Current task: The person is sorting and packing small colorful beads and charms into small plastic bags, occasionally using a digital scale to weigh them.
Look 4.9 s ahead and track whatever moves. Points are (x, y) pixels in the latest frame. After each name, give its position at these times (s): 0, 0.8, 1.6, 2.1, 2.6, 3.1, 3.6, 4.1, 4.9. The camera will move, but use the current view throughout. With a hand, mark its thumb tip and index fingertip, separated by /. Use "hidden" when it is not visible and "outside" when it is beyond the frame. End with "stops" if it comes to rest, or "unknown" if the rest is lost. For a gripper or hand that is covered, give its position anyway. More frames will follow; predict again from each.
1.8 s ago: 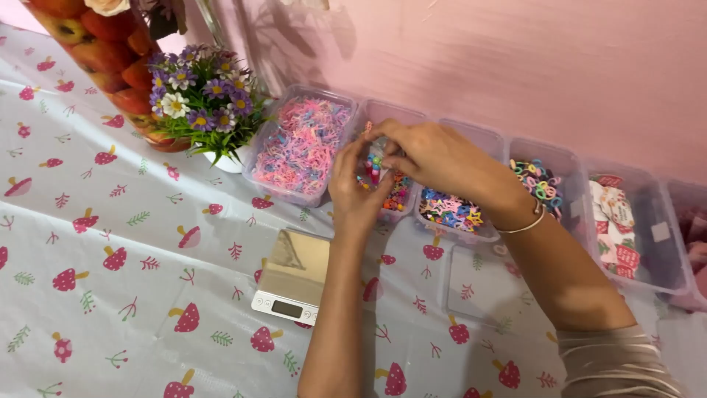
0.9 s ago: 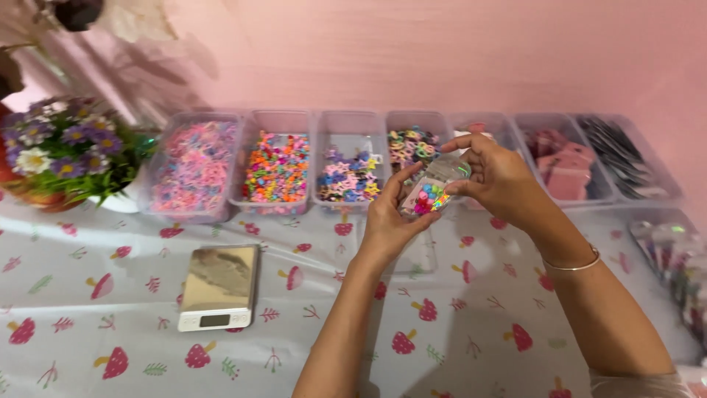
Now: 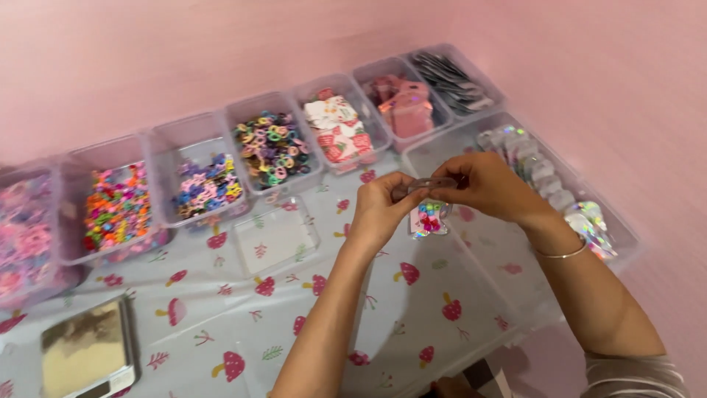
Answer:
holographic pouch filled with colorful clips: (429, 212) (542, 213) (520, 207) (481, 167) (484, 171) stops
left hand: (430, 193)/(424, 191) (539, 203)/(534, 199) (489, 191)/(487, 194) (451, 136)/(455, 137) (457, 154)/(464, 154) (467, 160)/(468, 154) (503, 207)/(500, 194) (542, 247)/(544, 233) (574, 233)/(565, 230)
right hand: (435, 199)/(432, 188) (548, 201)/(549, 197) (541, 194)/(540, 190) (481, 151)/(479, 148) (476, 145)/(470, 145) (554, 205)/(559, 200) (574, 254)/(583, 241) (574, 256)/(598, 235) (590, 260)/(617, 241)

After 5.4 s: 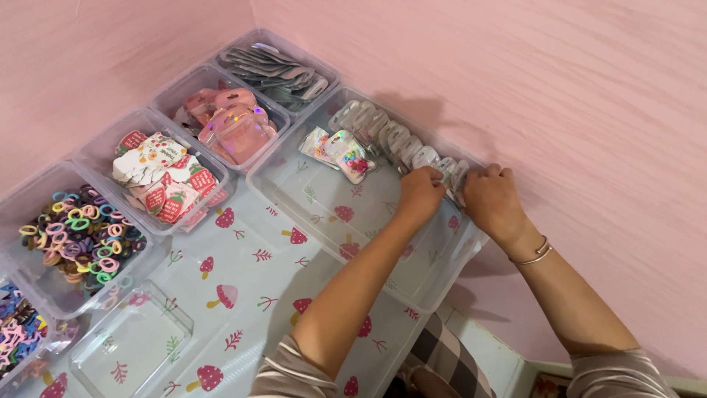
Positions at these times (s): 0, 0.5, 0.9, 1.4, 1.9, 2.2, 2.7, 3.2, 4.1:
holographic zip pouch: hidden hidden hidden (296, 78) (319, 74) (260, 81) (126, 240) (96, 329) (126, 297)
left hand: (444, 184)/(439, 175) (435, 185)/(431, 175) (317, 163)/(315, 151) (272, 172)/(265, 154) (272, 173)/(264, 154) (272, 171)/(237, 135) (171, 258)/(64, 227) (83, 338)/(52, 337) (155, 293)/(80, 282)
right hand: (468, 211)/(476, 184) (460, 209)/(477, 178) (396, 118)/(402, 109) (310, 98)/(320, 86) (327, 61)/(328, 54) (295, 81)/(282, 60) (135, 219)/(95, 198) (123, 300)/(112, 297) (146, 278)/(136, 269)

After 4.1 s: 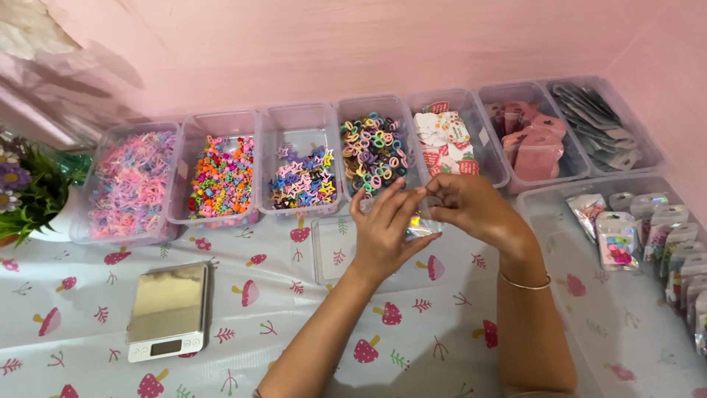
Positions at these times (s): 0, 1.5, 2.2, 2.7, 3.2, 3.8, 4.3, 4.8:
holographic zip pouch: (421, 219) (446, 213) (442, 151) stops
left hand: (441, 232)/(424, 191) (457, 222)/(456, 182) (454, 169)/(444, 131) (455, 166)/(442, 128) (451, 162)/(433, 125) (453, 163)/(436, 125) stops
right hand: (429, 215)/(425, 203) (452, 209)/(450, 208) (454, 169)/(457, 163) (452, 167)/(460, 158) (469, 156)/(465, 151) (436, 142)/(441, 145) (459, 149)/(460, 148) (438, 191)/(448, 152)

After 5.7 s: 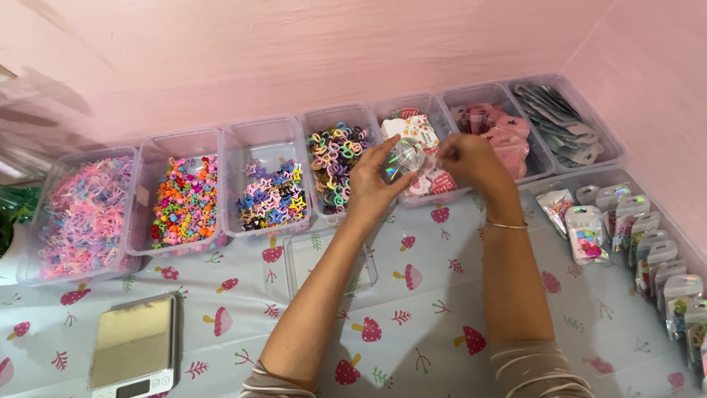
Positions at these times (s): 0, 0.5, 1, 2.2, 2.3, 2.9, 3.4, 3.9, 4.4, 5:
holographic zip pouch: (404, 159) (403, 167) (415, 175) (247, 227) (206, 217) (138, 199) (141, 203) (136, 206) (142, 201) (134, 208)
strawberry print paper card: (433, 158) (422, 153) (416, 172) (247, 231) (207, 221) (139, 204) (141, 207) stops
small blue flower clip: hidden hidden hidden hidden hidden hidden hidden hidden (155, 174) (135, 197)
left hand: (418, 177)/(399, 136) (421, 181)/(402, 138) (423, 195)/(418, 154) (251, 245)/(225, 215) (216, 237)/(184, 203) (155, 220)/(115, 185) (158, 219)/(118, 187) (151, 224)/(115, 190) (154, 221)/(120, 188) (163, 214)/(117, 181)
right hand: (441, 168)/(439, 159) (424, 151)/(422, 136) (422, 174)/(423, 157) (267, 220)/(260, 207) (242, 202)/(236, 190) (215, 181)/(215, 178) (217, 199)/(210, 191) (215, 204)/(216, 195) (164, 178)/(151, 166) (148, 201)/(114, 177)

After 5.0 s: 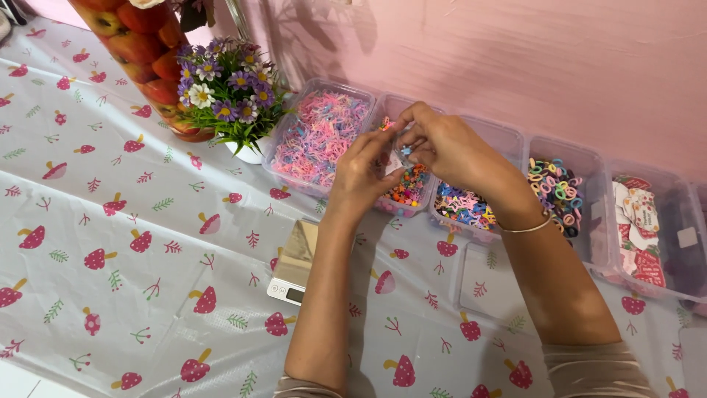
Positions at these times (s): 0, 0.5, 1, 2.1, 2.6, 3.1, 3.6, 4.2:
holographic zip pouch: (393, 158) (398, 157) (398, 155) (399, 158) (400, 158) (404, 144) stops
strawberry print paper card: (392, 163) (397, 162) (397, 160) (396, 166) (398, 165) (401, 151) (398, 150) (394, 151)
small blue flower clip: (405, 150) (404, 143) (406, 149) (400, 148) (403, 150) (408, 135) (404, 130) (397, 132)
left hand: (403, 173)/(397, 130) (406, 170)/(399, 129) (408, 166)/(396, 121) (408, 166)/(401, 155) (423, 184)/(413, 152) (412, 171)/(390, 130) (418, 167)/(389, 130) (415, 165)/(384, 125)
right hand: (412, 160)/(401, 126) (411, 152)/(412, 140) (408, 152)/(407, 142) (415, 163)/(412, 149) (418, 168)/(412, 162) (420, 152)/(415, 139) (417, 149)/(413, 137) (412, 150)/(407, 137)

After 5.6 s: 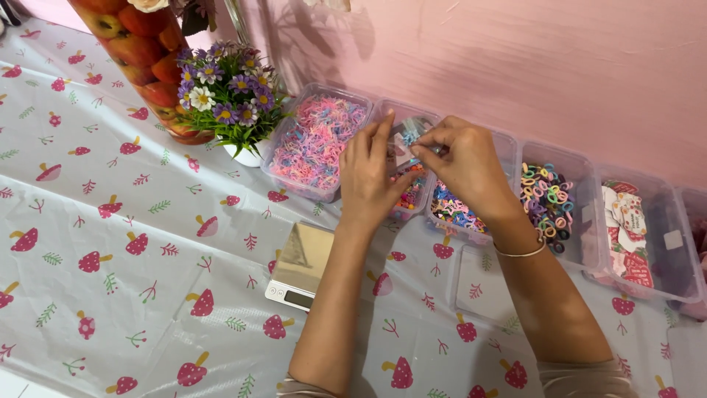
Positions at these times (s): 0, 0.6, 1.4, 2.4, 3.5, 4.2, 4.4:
holographic zip pouch: (408, 144) (406, 144) (411, 146) (390, 154) (382, 155) stops
strawberry print paper card: (402, 153) (400, 156) (404, 155) (386, 163) (379, 163) stops
small blue flower clip: (409, 139) (408, 138) (405, 142) (382, 170) (376, 170) stops
left hand: (419, 175)/(390, 115) (412, 165)/(392, 122) (411, 165)/(398, 124) (398, 169)/(378, 135) (392, 171)/(369, 133) stops
right hand: (416, 151)/(416, 143) (422, 152)/(420, 131) (414, 170)/(420, 158) (418, 120)/(422, 116) (404, 176)/(410, 170) (401, 162)/(407, 159) (399, 161)/(405, 159)

